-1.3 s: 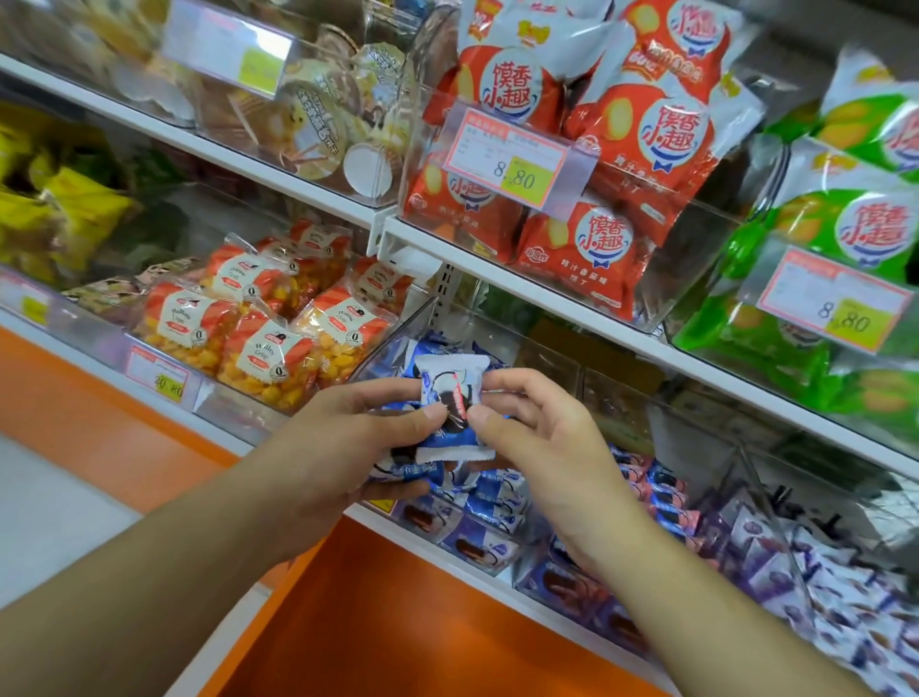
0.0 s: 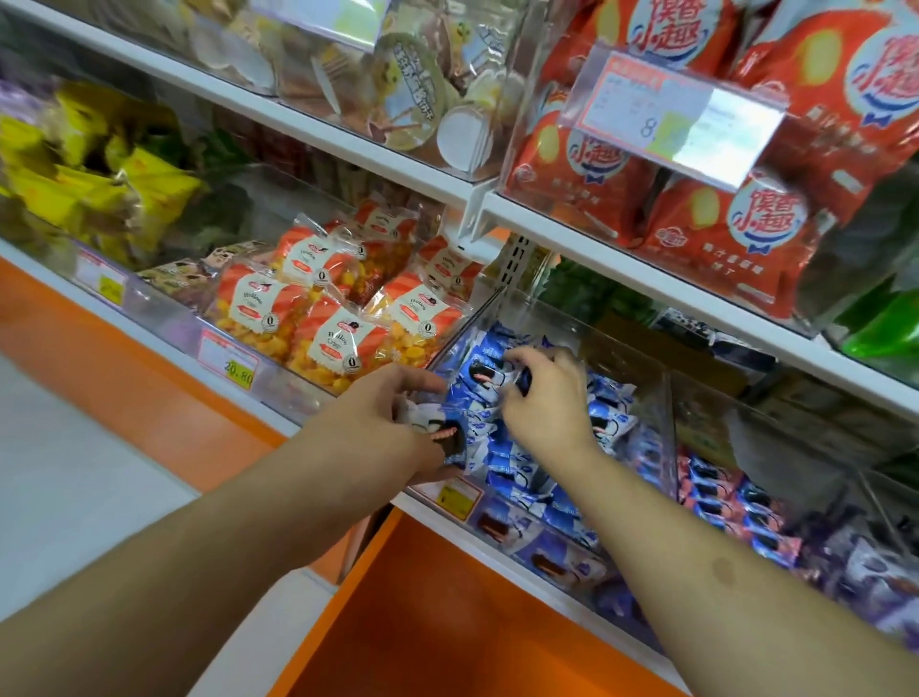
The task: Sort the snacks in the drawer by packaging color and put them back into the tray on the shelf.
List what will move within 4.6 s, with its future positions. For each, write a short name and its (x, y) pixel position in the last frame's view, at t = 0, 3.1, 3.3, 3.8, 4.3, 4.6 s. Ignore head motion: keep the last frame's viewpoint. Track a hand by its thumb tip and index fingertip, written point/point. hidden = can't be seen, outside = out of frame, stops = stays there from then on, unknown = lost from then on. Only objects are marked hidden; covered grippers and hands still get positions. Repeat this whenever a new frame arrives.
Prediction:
blue and white cookie packet: (435, 430) (554, 395) stops
blue and white cookie packet: hidden outside (567, 670) (654, 587) (638, 524) (558, 463)
left hand: (453, 461)/(463, 387) (509, 635)/(514, 623) (588, 603)/(543, 612) (721, 639)/(682, 586) (695, 573)/(678, 545) (608, 483)/(607, 465)
right hand: (504, 384)/(502, 358) outside outside/(612, 685) (822, 694)/(808, 624) (726, 653)/(742, 643) (702, 611)/(702, 501)

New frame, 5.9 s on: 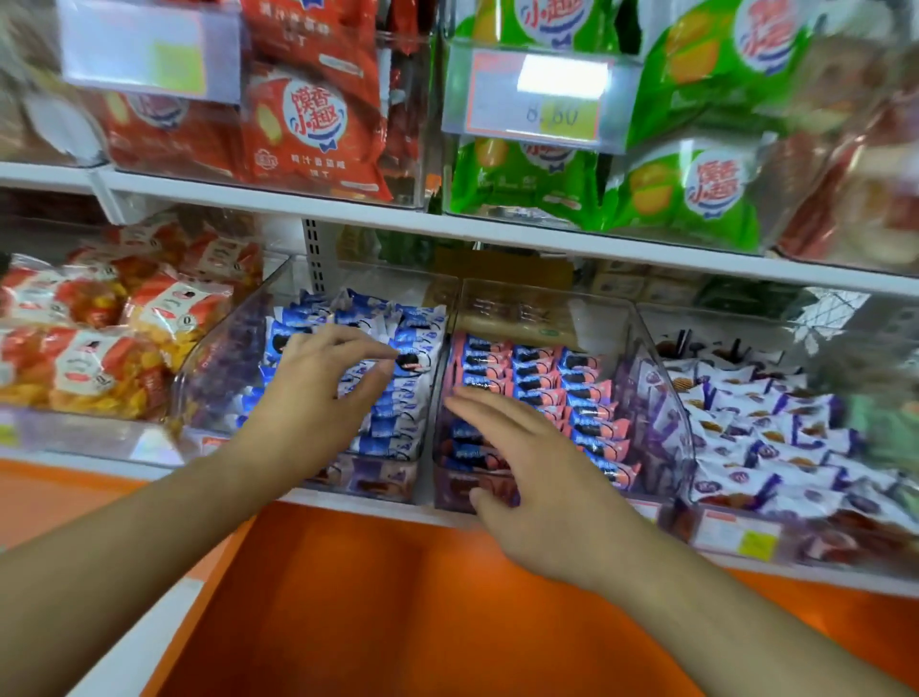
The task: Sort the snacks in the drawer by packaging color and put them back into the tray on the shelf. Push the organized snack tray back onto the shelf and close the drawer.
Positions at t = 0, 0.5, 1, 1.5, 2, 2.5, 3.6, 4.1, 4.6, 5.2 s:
orange drawer: (459, 625) (459, 625) outside (581, 665) (588, 655) (569, 630) (283, 506) stops
blue and white cookie packet: (356, 371) (352, 340) (352, 340) (352, 340) (352, 340) (352, 340) (352, 340) (352, 340) (365, 343) (360, 338)
left hand: (387, 365)/(399, 357) outside outside (493, 654)/(521, 615) (507, 693)/(532, 631) (501, 672)/(484, 570) (467, 582)/(482, 506) (344, 376)/(346, 334) (364, 362)/(368, 315) (333, 355)/(335, 304)
right hand: (474, 485)/(448, 390) outside outside (656, 682)/(608, 646) (656, 632)/(685, 618) (643, 690)/(669, 600) (491, 642)/(485, 556) (394, 343)/(394, 310) (399, 340)/(401, 324) (372, 340)/(356, 305)

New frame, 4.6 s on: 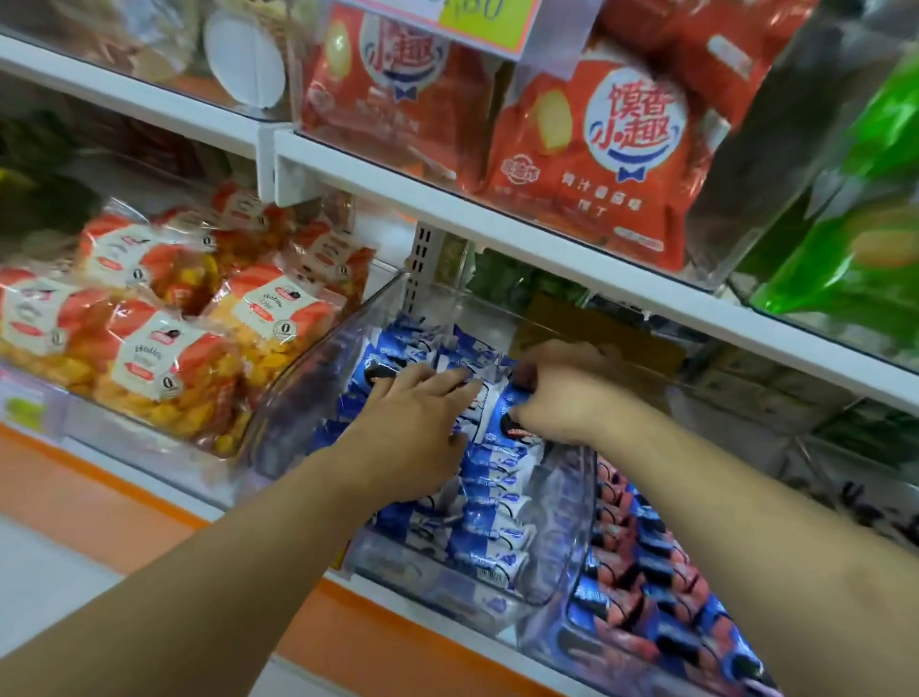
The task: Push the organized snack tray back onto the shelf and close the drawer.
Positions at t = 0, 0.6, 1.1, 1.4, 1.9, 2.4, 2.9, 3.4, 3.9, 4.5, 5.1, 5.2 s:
blue and white cookie packet: (381, 369) hidden hidden hidden hidden hidden (398, 358) (394, 355) (415, 352) (404, 348) (394, 373) (394, 373)
blue and white cookie packet: (467, 398) (463, 390) (455, 394) (454, 394) (454, 390) (447, 383) (416, 391) stops
left hand: (468, 426)/(483, 368) (433, 407)/(447, 344) (428, 410)/(459, 350) (429, 416)/(462, 358) (434, 417)/(462, 365) (415, 395)/(438, 350) (378, 408)/(407, 372) (377, 431)/(418, 364) (400, 389)/(417, 327) (354, 404)/(375, 329) (367, 408)/(384, 338) (372, 405)/(387, 332)
right hand: (510, 407)/(514, 386) (478, 397)/(466, 349) (461, 397)/(483, 378) (454, 397)/(478, 377) (456, 409)/(466, 351) (443, 392)/(462, 343) (436, 345)/(419, 323) (393, 380)/(413, 330) (372, 382)/(408, 325) (370, 373)/(410, 322) (489, 433)/(488, 351) (490, 424)/(500, 339)

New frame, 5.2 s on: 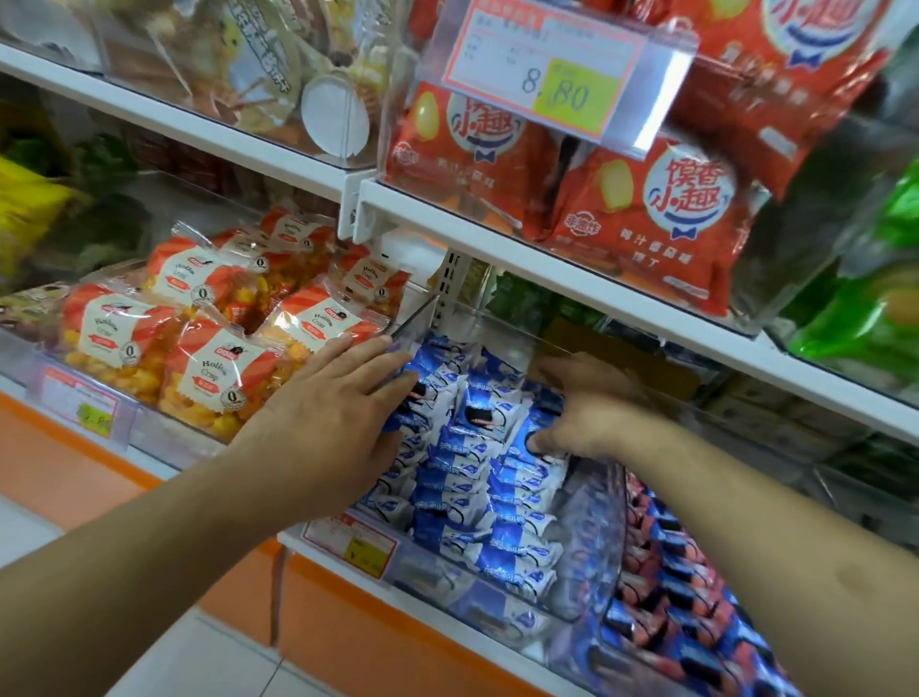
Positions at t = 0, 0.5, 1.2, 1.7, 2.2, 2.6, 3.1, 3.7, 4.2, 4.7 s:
left hand: (415, 423)/(429, 354) (416, 424)/(431, 352) (411, 431)/(427, 363) (413, 431)/(427, 361) (414, 431)/(427, 363) (417, 435)/(434, 361) (669, 607)/(674, 494) outside outside outside
right hand: (519, 444)/(528, 362) (516, 445)/(535, 391) (525, 445)/(532, 388) (477, 411)/(497, 373) (487, 404)/(493, 368) (571, 413)/(570, 368) (653, 617)/(647, 535) outside outside outside

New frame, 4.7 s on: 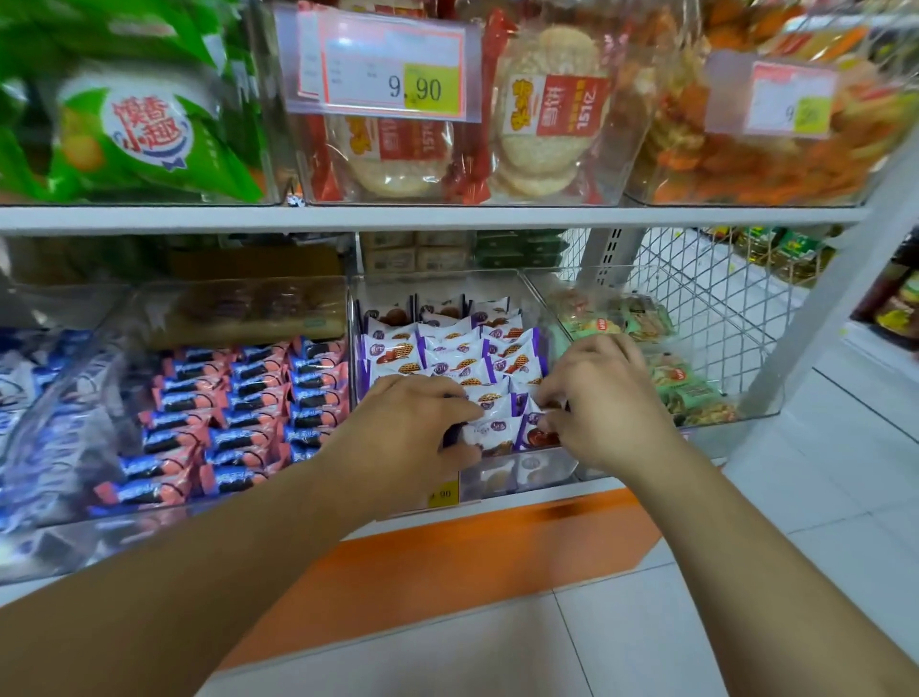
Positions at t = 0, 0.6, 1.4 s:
right hand: (532, 414)/(535, 401) (529, 416)/(521, 401) (534, 413)/(508, 383)

